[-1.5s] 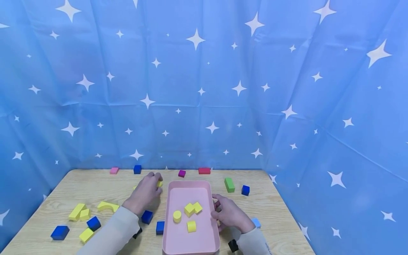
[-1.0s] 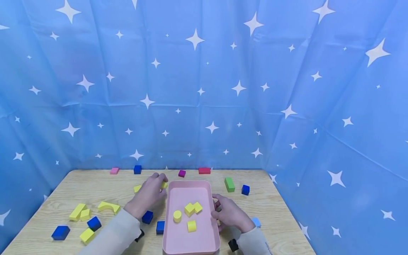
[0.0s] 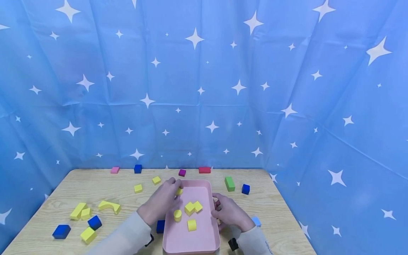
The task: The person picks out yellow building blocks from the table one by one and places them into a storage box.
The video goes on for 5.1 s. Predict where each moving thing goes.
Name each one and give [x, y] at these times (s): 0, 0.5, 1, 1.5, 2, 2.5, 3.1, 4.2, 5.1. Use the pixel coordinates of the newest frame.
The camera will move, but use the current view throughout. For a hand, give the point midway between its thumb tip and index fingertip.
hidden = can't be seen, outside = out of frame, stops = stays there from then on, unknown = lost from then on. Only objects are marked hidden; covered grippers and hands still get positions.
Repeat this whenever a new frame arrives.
yellow cylinder block: [180, 191] [183, 196] [182, 200] [173, 191] stops
small yellow square block: [138, 188] [138, 188] [138, 188] [138, 188] hidden hidden [141, 190] [142, 190] [153, 187]
left hand: [187, 195] [190, 199] [186, 199] [176, 193] [162, 188] [152, 188] [148, 190] [148, 191] [160, 191]

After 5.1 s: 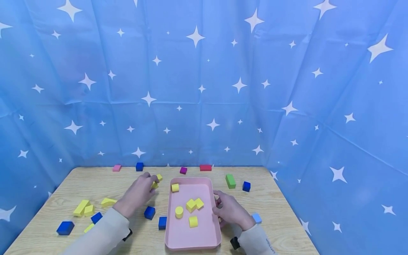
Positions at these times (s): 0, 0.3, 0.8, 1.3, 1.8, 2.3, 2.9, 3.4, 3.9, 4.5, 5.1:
small yellow square block: [155, 185] [159, 186] [168, 189] [175, 192] [179, 196] [179, 200] stops
small yellow square block: [159, 177] [159, 177] [159, 177] [159, 177] [159, 177] [159, 177] [159, 177] [159, 177] [160, 179] [163, 183] [164, 184]
left hand: [162, 188] [166, 189] [176, 191] [183, 195] [187, 199] [186, 197] [171, 185] [162, 182] [164, 183] [167, 185] [167, 186]

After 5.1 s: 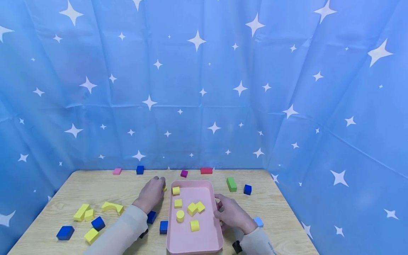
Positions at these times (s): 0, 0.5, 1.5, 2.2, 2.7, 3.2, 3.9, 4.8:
small yellow square block: [165, 188] [163, 189] [163, 194] [173, 210] [180, 221] [177, 226] stops
left hand: [168, 189] [167, 189] [170, 196] [181, 212] [188, 224] [189, 226] [180, 214] [155, 199]

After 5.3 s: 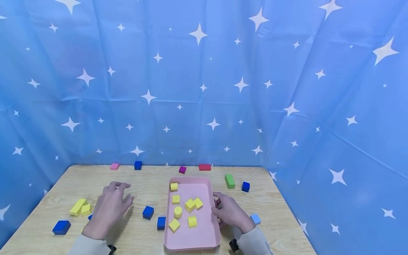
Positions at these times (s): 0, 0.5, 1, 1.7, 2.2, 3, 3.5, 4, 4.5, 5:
yellow arch block: [112, 203] [112, 203] [118, 203] [121, 200] [124, 197] [147, 198] [160, 204] [177, 212] [186, 223] [187, 224]
left hand: [135, 193] [125, 196] [123, 200] [125, 198] [130, 192] [155, 194] [170, 201] [184, 211] [196, 222] [197, 224]

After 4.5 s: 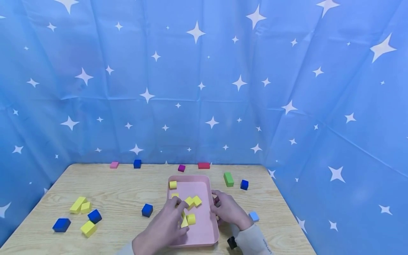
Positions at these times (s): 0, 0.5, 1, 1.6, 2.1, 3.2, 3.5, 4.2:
left hand: [195, 220] [196, 221] [196, 222] [184, 214] [170, 207] [114, 208] [103, 216] [96, 225]

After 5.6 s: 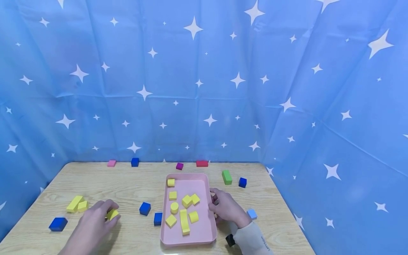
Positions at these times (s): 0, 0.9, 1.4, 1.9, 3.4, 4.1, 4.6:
yellow rectangular block: [112, 215] [151, 212] [164, 218] [171, 223] [176, 229] stops
left hand: [123, 214] [162, 214] [175, 220] [183, 224] [173, 217] [144, 205] [124, 200]

